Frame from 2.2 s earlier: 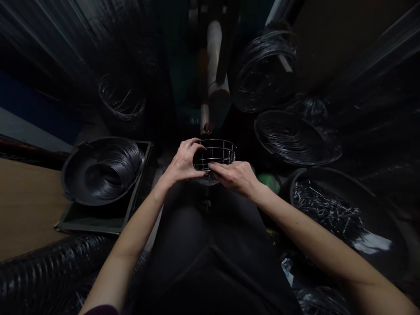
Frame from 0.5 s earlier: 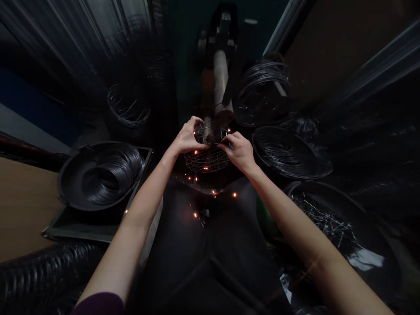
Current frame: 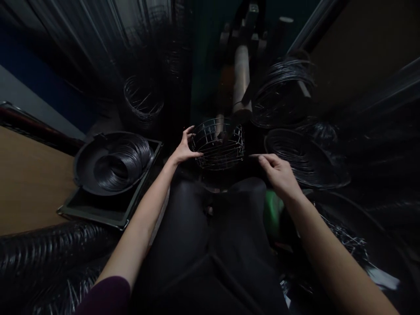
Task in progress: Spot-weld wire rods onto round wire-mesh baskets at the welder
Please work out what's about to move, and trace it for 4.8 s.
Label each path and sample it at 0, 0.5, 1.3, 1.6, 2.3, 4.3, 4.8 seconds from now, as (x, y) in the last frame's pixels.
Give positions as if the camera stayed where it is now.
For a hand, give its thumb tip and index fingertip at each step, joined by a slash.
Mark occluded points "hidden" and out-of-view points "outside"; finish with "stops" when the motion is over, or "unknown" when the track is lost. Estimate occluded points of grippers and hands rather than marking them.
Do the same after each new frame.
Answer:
round wire-mesh basket: (217, 146) (210, 161) (220, 163) (220, 160) (221, 157) (159, 230) outside
short wire rod: (255, 156) (240, 157) (219, 159) (222, 152) (233, 145) hidden hidden
left hand: (202, 157)/(191, 128) (198, 166)/(196, 138) (210, 168)/(213, 151) (213, 165)/(216, 146) (218, 157)/(215, 136) (140, 219)/(145, 214) outside
right hand: (258, 157)/(251, 158) (249, 206)/(248, 200) (223, 171)/(216, 163) (226, 165)/(218, 159) (233, 154)/(230, 153) unknown

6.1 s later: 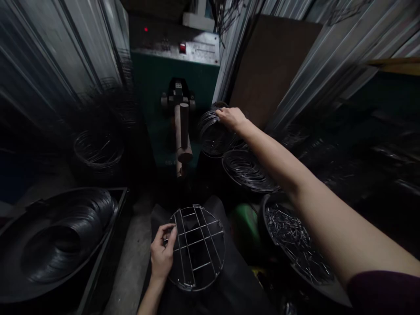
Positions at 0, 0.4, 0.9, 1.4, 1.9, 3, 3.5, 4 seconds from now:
large wire ring: hidden hidden (234, 185) (196, 239) (197, 243) (201, 244) stops
left hand: (175, 230)/(174, 228) (174, 229)/(173, 226) (163, 222)/(171, 206) (162, 241)/(160, 227) (171, 241)/(164, 229) (89, 252)/(86, 250) (78, 234)/(70, 229) (63, 225)/(67, 229)
right hand: (222, 119)/(220, 118) (221, 118)/(217, 120) (229, 162)/(220, 163) (212, 210)/(204, 203) (214, 218)/(207, 211) unknown

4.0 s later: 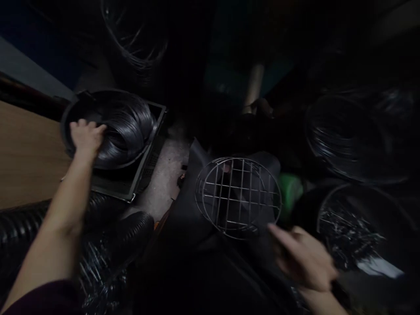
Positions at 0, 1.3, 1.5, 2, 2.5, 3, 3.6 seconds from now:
round wire grid basket frame: (236, 196) (237, 195) (236, 194) (245, 194) (243, 191) (244, 199) (241, 197)
left hand: (106, 126)/(111, 131) (221, 168)/(224, 158) (219, 167)/(223, 157) (223, 169)/(225, 160) (221, 170)/(224, 160) (227, 173)/(228, 161) (226, 171)/(229, 161)
right hand: (268, 239)/(270, 230) (275, 200)/(269, 188) (271, 210)/(268, 195) (262, 231)/(266, 213) (236, 231)/(264, 214) (283, 217)/(280, 199) (276, 217)/(273, 204)

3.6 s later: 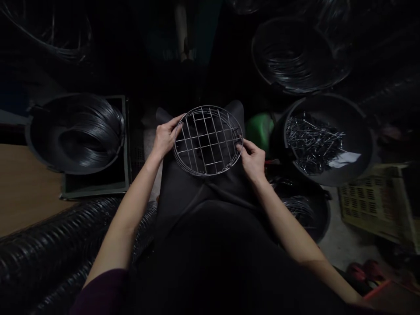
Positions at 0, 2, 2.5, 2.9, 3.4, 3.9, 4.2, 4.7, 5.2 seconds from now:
round wire grid basket frame: (208, 141) (206, 125) (208, 136) (203, 130) (204, 122) (200, 92) (199, 85) (193, 78) (188, 77)
short wire rod: hidden hidden hidden hidden (204, 125) (197, 86) (198, 76) (193, 65) (190, 58)
left hand: (184, 121)/(186, 113) (203, 126)/(201, 97) (200, 158)/(187, 111) (190, 149)/(184, 109) (193, 141)/(194, 109) (187, 114)/(186, 78) (186, 105)/(185, 67) (181, 95)/(180, 56) (180, 88)/(177, 46)
right hand: (238, 143)/(236, 136) (307, 134)/(301, 134) unknown

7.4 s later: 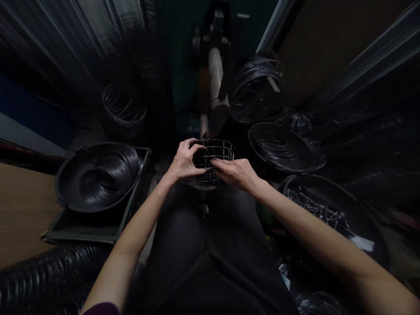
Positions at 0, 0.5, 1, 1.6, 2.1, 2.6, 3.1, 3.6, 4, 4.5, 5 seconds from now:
round wire grid basket frame: (209, 163) (206, 161) (206, 153) (206, 145) (200, 135) (200, 135) (201, 152) (209, 162) (211, 164) (209, 160) (207, 159)
short wire rod: (211, 157) (209, 149) (217, 141) hidden hidden hidden hidden hidden hidden hidden hidden
short wire rod: hidden hidden hidden hidden hidden hidden (295, 175) (218, 167) (211, 159) (210, 151) (217, 148)
left hand: (205, 169)/(205, 150) (203, 162)/(202, 142) (203, 154)/(201, 135) (202, 143)/(196, 121) (189, 161)/(176, 130) (191, 159)/(182, 127) (192, 162)/(179, 137) (206, 170)/(205, 153) (205, 171)/(205, 153) (205, 165)/(204, 145) (203, 160)/(202, 140)
right hand: (216, 168)/(211, 163) (212, 159)/(208, 155) (216, 150)/(216, 148) (231, 143)/(231, 140) (284, 205)/(287, 208) (296, 200)/(296, 198) (291, 177)/(292, 178) (222, 169)/(221, 169) (217, 171)/(208, 164) (219, 163)/(209, 158) (220, 156)/(214, 153)

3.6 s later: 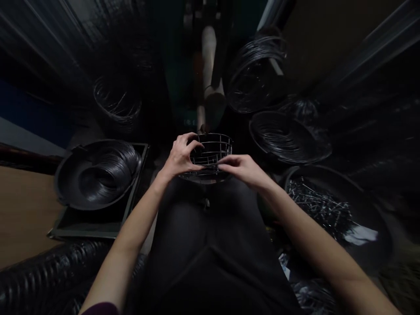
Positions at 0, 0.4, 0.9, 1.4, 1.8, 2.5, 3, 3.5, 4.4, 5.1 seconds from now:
round wire grid basket frame: (207, 157) (210, 158) (207, 155) (206, 153) (202, 145) (200, 138) (204, 156) (207, 154) (205, 146) (204, 138)
short wire rod: (215, 163) (208, 154) (207, 145) (214, 142) hidden hidden hidden hidden hidden hidden
short wire rod: hidden hidden hidden hidden hidden (228, 177) (204, 154) (206, 147) (214, 135) hidden
left hand: (203, 166)/(202, 148) (202, 167)/(202, 147) (202, 160)/(201, 139) (200, 155)/(198, 134) (199, 144)/(194, 122) (186, 150)/(168, 128) (197, 164)/(195, 144) (201, 160)/(199, 142) (201, 149)/(193, 125) (200, 139)/(190, 107)
right hand: (220, 165)/(219, 165) (216, 167)/(206, 159) (217, 158)/(206, 153) (218, 151)/(212, 148) (216, 139)/(215, 139) (232, 170)/(230, 173) (204, 159)/(204, 157) (213, 159)/(206, 152) (214, 144)/(214, 143) (229, 137)/(229, 135)

